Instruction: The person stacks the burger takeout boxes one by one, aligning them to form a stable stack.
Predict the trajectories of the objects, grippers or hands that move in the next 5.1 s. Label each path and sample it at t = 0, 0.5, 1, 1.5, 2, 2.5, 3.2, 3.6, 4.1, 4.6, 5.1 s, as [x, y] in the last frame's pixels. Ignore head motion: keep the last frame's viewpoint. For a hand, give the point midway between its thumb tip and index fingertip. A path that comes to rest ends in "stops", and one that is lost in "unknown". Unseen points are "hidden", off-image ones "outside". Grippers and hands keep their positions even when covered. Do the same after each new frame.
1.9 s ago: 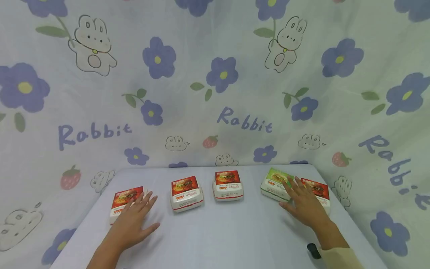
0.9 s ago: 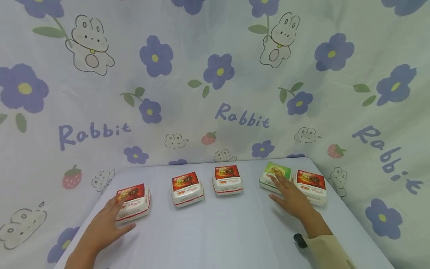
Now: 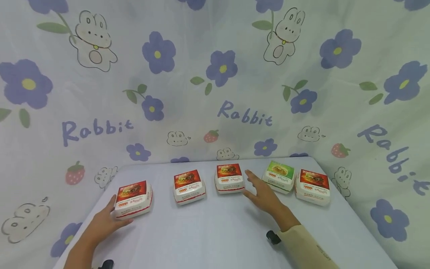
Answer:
red and white burger box: [133, 200] [133, 199] [137, 197] [138, 196] [142, 194] [142, 193] [148, 184] [154, 181] [157, 179] [168, 177] [175, 176]
red and white burger box: [189, 187] [189, 187] [189, 187] [189, 187] [190, 187] [189, 187] [191, 188] [191, 190] [190, 192] [200, 194] [211, 201]
left hand: [113, 208] [114, 207] [114, 205] [119, 203] [125, 199] [126, 199] [132, 189] [138, 186] [143, 184] [154, 181] [162, 180]
right hand: [237, 182] [219, 184] [202, 186] [196, 186] [188, 186] [185, 188] [188, 189] [188, 188] [187, 191] [196, 193] [208, 200]

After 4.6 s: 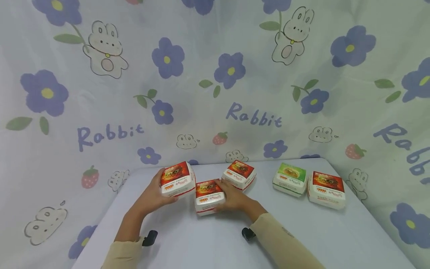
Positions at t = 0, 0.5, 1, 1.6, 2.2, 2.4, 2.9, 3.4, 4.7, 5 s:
red and white burger box: [177, 179] [185, 178] [190, 179] [202, 185] [213, 192] [215, 192] [220, 195] [222, 199] [224, 202] [225, 203]
red and white burger box: [210, 197] [221, 205] [225, 212] [224, 214] [228, 226] stops
left hand: [165, 184] [172, 183] [177, 184] [189, 189] [200, 194] [202, 194] [202, 197] [204, 201] [207, 204] [207, 205]
right hand: [206, 196] [218, 203] [222, 211] [224, 209] [223, 195] [223, 195] [228, 196] [230, 201] [233, 205] [234, 205]

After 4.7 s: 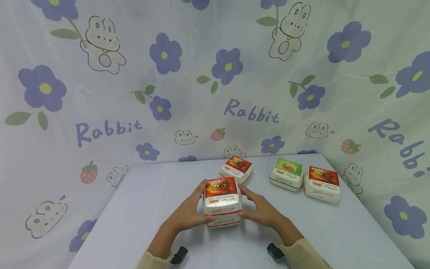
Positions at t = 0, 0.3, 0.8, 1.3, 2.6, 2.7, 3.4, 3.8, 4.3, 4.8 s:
red and white burger box: [237, 169] [237, 169] [237, 169] [237, 169] [238, 168] [238, 167] [241, 160] [239, 157] [236, 156] [231, 160]
right hand: [231, 199] [231, 200] [240, 186] [239, 175] [239, 170] [240, 170] [243, 163] [242, 158] [240, 157] [236, 159]

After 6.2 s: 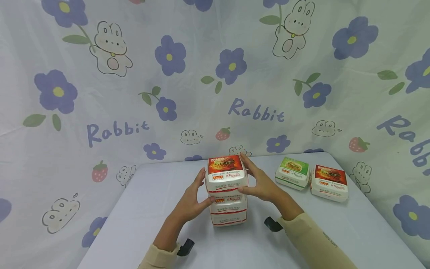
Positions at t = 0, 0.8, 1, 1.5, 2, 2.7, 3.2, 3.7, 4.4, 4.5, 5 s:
right hand: [232, 171] [230, 175] [230, 176] [230, 178] [231, 180] [231, 180] [231, 179] [233, 179] [233, 180] [233, 180] [236, 180]

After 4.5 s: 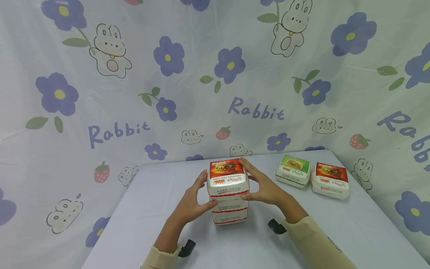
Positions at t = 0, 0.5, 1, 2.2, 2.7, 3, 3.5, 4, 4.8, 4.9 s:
green and white burger box: [294, 171] [294, 171] [294, 171] [291, 170] [286, 170] [277, 172] stops
right hand: [233, 178] [236, 178] [254, 175] [287, 167] [278, 174] [273, 178] [276, 176] [275, 177] [277, 173] [277, 173]

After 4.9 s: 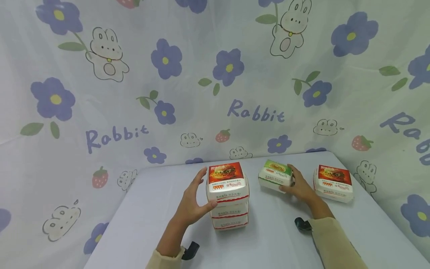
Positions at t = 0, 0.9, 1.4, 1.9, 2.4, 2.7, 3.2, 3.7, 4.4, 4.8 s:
green and white burger box: [275, 176] [274, 165] [272, 158] [265, 155] [256, 153] [247, 156] [238, 157] [232, 159] [227, 160] [228, 163]
left hand: [204, 185] [204, 183] [205, 181] [206, 181] [207, 179] [207, 175] [209, 168] [207, 169] [202, 169] [203, 171]
right hand: [278, 176] [278, 166] [276, 158] [269, 154] [259, 153] [251, 154] [242, 154] [236, 157] [234, 161] [233, 164]

